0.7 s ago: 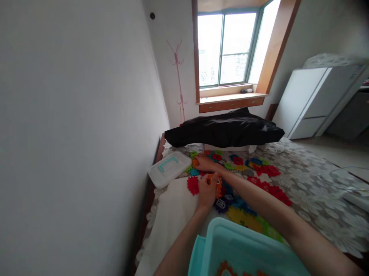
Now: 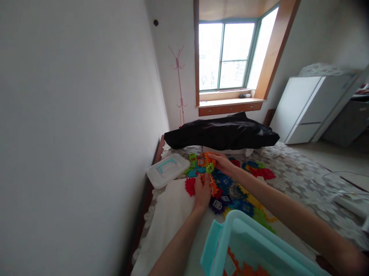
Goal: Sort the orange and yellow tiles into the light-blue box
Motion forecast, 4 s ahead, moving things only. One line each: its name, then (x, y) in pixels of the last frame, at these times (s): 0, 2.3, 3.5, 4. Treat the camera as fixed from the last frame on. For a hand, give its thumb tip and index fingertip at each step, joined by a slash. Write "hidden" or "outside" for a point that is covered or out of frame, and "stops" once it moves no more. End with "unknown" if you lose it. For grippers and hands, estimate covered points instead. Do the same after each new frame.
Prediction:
orange window tile: (208, 159) (228, 174) hidden hidden
left hand: (207, 172)/(209, 179) (212, 175)/(210, 175) stops
right hand: (207, 155)/(207, 156) (229, 165)/(227, 170) (203, 170)/(200, 166) (201, 154)/(204, 157)

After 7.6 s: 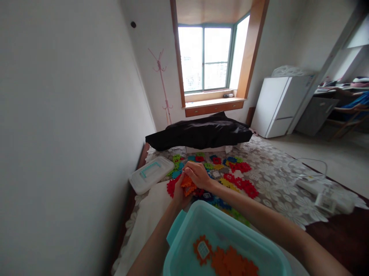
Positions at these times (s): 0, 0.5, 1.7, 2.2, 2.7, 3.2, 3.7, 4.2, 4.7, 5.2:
light-blue plastic box: (223, 245) (223, 245) (223, 245) (223, 245) outside outside outside outside stops
stack of orange tiles: (188, 184) (191, 185) (228, 263) (226, 253) (227, 261) stops
left hand: (187, 172)/(191, 176) (191, 177)/(194, 174) (231, 272)/(237, 275) (230, 260)/(232, 259) (229, 246)/(236, 250) (201, 239)/(207, 243) (196, 241)/(192, 237) (212, 211)/(200, 220) (209, 182)/(205, 191) (211, 187)/(208, 194)
right hand: (185, 168)/(186, 174) (196, 167)/(191, 171) (216, 217)/(223, 226) (230, 207)/(209, 209) (221, 222)/(217, 234) (216, 227)/(208, 203) (224, 224)/(214, 208) (214, 227)/(204, 214) (215, 216)/(210, 223) (212, 219)/(211, 224)

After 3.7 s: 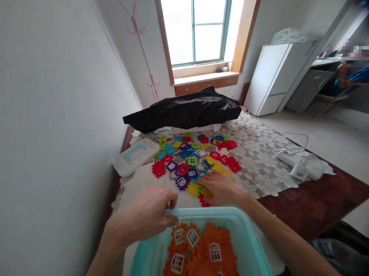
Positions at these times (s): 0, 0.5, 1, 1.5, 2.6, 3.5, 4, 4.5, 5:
light-blue plastic box: (199, 247) (206, 241) stops
stack of yellow tiles: (194, 189) (193, 189) (195, 185) (194, 188) (202, 180) (186, 171) (187, 169) (186, 170) (184, 169)
left hand: (172, 220)/(168, 217) (189, 191)/(178, 199) (191, 163)/(188, 171) (193, 167)/(191, 174) (197, 169)/(204, 168) (191, 167)/(188, 159) (189, 167)/(184, 156) (186, 166)/(185, 159) (183, 164)/(183, 157)
right hand: (205, 199)/(196, 185) (196, 202)/(187, 191) (197, 193)/(192, 199) (193, 196)/(193, 200) (212, 168)/(204, 162) (214, 171)/(213, 162) (216, 172)/(205, 158) (214, 171)/(208, 158) (212, 165)/(210, 161)

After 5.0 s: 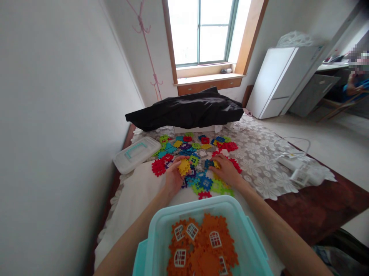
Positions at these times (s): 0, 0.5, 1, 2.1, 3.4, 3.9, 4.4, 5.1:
stack of yellow tiles: (184, 168) (200, 178) (202, 187) (153, 159) (171, 164) (194, 170) (200, 177) (200, 178)
yellow window tile: (226, 178) (226, 178) (226, 178) (226, 178) (219, 175) (224, 161) (209, 170) (208, 172)
left hand: (182, 164)/(183, 156) (196, 171)/(202, 163) (204, 180)/(207, 173) (154, 155)/(153, 150) (173, 161)/(171, 151) (191, 166)/(193, 158) (204, 176)/(201, 166) (205, 175)/(201, 165)
right hand: (211, 166)/(210, 161) (210, 170)/(203, 157) (194, 198)/(192, 166) (216, 164)/(218, 168) (220, 177)/(216, 173) (218, 161)/(217, 158) (204, 169)/(204, 164) (204, 170)/(205, 167)

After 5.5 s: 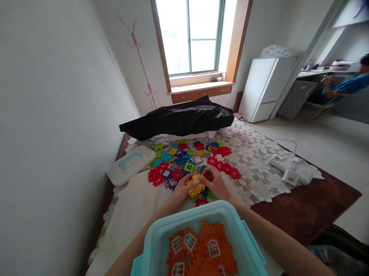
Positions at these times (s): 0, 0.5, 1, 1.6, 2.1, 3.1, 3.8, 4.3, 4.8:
stack of yellow tiles: (196, 186) (187, 182) (195, 186) (171, 180) (206, 257) (197, 264) stops
left hand: (200, 182)/(198, 177) (188, 178)/(192, 169) (202, 188)/(199, 179) (176, 182)/(178, 169) (202, 269)/(211, 263) (194, 217)/(186, 215) (169, 167)/(168, 165) (174, 171)/(172, 167) (173, 171)/(173, 168)
right hand: (198, 178)/(203, 176) (209, 168)/(204, 172) (209, 169)/(204, 175) (210, 165)/(209, 170) (200, 181)/(199, 185) (197, 199)/(190, 187) (203, 186)/(195, 180) (199, 195)/(191, 183) (199, 184)/(197, 178)

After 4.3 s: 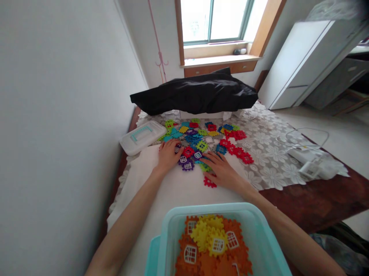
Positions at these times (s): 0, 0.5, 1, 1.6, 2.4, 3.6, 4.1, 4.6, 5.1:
small yellow gear tile: (213, 133) (213, 133) (212, 134) (179, 144) (176, 141) (164, 139) (165, 136) stops
yellow gear tile: hidden hidden hidden (220, 130) (205, 122) (162, 137) (165, 134) stops
left hand: (183, 148)/(181, 144) (182, 148)/(182, 144) (180, 148)/(181, 145) (182, 145)/(182, 146) (178, 142)/(177, 136) (165, 140)/(165, 133) (169, 138)/(166, 137) (171, 138)/(168, 136) (170, 137)/(170, 138)
right hand: (206, 173)/(199, 161) (208, 163)/(206, 157) (209, 137)/(213, 134) (183, 145)/(184, 149) (202, 126)/(203, 122) (182, 139)/(183, 137) (186, 137)/(187, 126) (185, 138)/(183, 137) (184, 138)/(183, 134)

